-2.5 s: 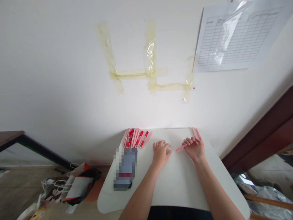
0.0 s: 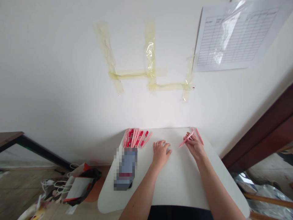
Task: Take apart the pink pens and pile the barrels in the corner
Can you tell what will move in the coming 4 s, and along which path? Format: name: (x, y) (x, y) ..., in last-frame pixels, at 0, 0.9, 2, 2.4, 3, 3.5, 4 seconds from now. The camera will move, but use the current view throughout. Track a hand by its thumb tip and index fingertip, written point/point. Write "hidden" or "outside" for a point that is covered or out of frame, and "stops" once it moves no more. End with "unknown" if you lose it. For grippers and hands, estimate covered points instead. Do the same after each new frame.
pink pen: (187, 139) (187, 134) (192, 135) (195, 136) stops
pink pen upper barrel: (149, 136) (149, 136) (149, 136) (149, 136) (149, 136) (151, 136) (164, 140)
pink pen grip section: (144, 144) (144, 144) (144, 144) (144, 144) (144, 144) (151, 144) (158, 143)
left hand: (171, 151)/(171, 146) (171, 151)/(170, 146) (170, 151)/(170, 146) (171, 151)/(170, 146) (160, 145)/(161, 143) (149, 142)/(149, 140) (160, 143)/(161, 142)

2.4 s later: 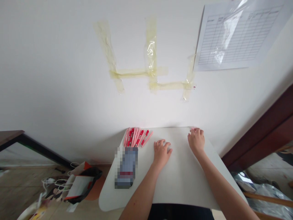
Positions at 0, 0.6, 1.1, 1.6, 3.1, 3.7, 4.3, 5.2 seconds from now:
pink pen upper barrel: (150, 135) (150, 135) (151, 135) (164, 139) (175, 142) (175, 142) (176, 141) (177, 140)
pink pen grip section: (145, 143) (145, 143) (152, 142) (159, 142) (166, 142) stops
left hand: (171, 150)/(171, 145) (160, 144)/(161, 142) (149, 141)/(150, 139) (160, 142)/(162, 141) (163, 144)/(165, 143) stops
right hand: (191, 134)/(191, 131) (178, 142)/(177, 137) (178, 142)/(177, 137) (178, 142)/(176, 137) (179, 141)/(178, 142) (179, 141)/(178, 142) (181, 140)/(180, 141) (181, 139)/(180, 137)

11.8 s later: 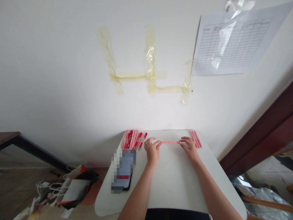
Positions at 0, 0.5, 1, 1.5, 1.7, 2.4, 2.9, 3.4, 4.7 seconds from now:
pink pen grip section: (164, 142) (161, 141) (159, 139) (159, 143) (159, 143) (158, 143) (159, 141) stops
white pen refill: hidden (168, 140) (165, 135) (162, 138) (160, 138) stops
left hand: (160, 143)/(161, 142) (157, 142)/(158, 140) (156, 141)/(157, 141) (157, 146)/(158, 147) (158, 146)/(158, 147) (158, 146)/(157, 145) (165, 149)/(165, 146) (166, 151)/(166, 149) (166, 150)/(165, 151)

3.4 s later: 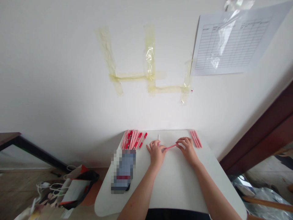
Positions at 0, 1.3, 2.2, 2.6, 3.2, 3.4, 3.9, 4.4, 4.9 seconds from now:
pink pen upper barrel: (172, 147) (177, 144) (175, 145) (175, 145) (176, 145) (176, 145) (178, 143) (177, 147) (179, 149)
right hand: (177, 145)/(176, 143) (182, 141)/(181, 141) (180, 143)/(177, 142) (180, 143)/(177, 142) (180, 143)/(178, 142) (180, 143)/(178, 142) (182, 141)/(181, 140) (180, 142)/(181, 140) (178, 144)/(177, 142)

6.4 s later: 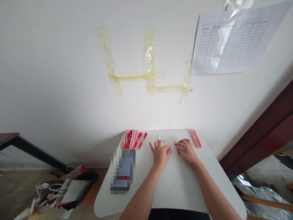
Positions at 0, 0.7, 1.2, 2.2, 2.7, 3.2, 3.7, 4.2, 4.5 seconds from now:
white pen refill: (158, 137) (159, 138) (169, 140) (177, 142) (169, 149) (164, 149) (165, 149) (166, 145) (167, 144)
left hand: (170, 151)/(170, 150) (157, 146)/(156, 147) (159, 146)/(159, 145) (155, 145)/(157, 143) (155, 145)/(155, 144) (156, 145)/(155, 146) (159, 147)/(158, 145) (162, 151)/(163, 152) (159, 150)/(161, 151)
right hand: (177, 147)/(174, 145) (179, 148)/(175, 145) (179, 145)/(177, 141) (184, 140)/(182, 141) (176, 141)/(174, 143) (168, 141)/(167, 143) (169, 141)/(167, 142) (171, 137)/(168, 140) (172, 136)/(169, 139)

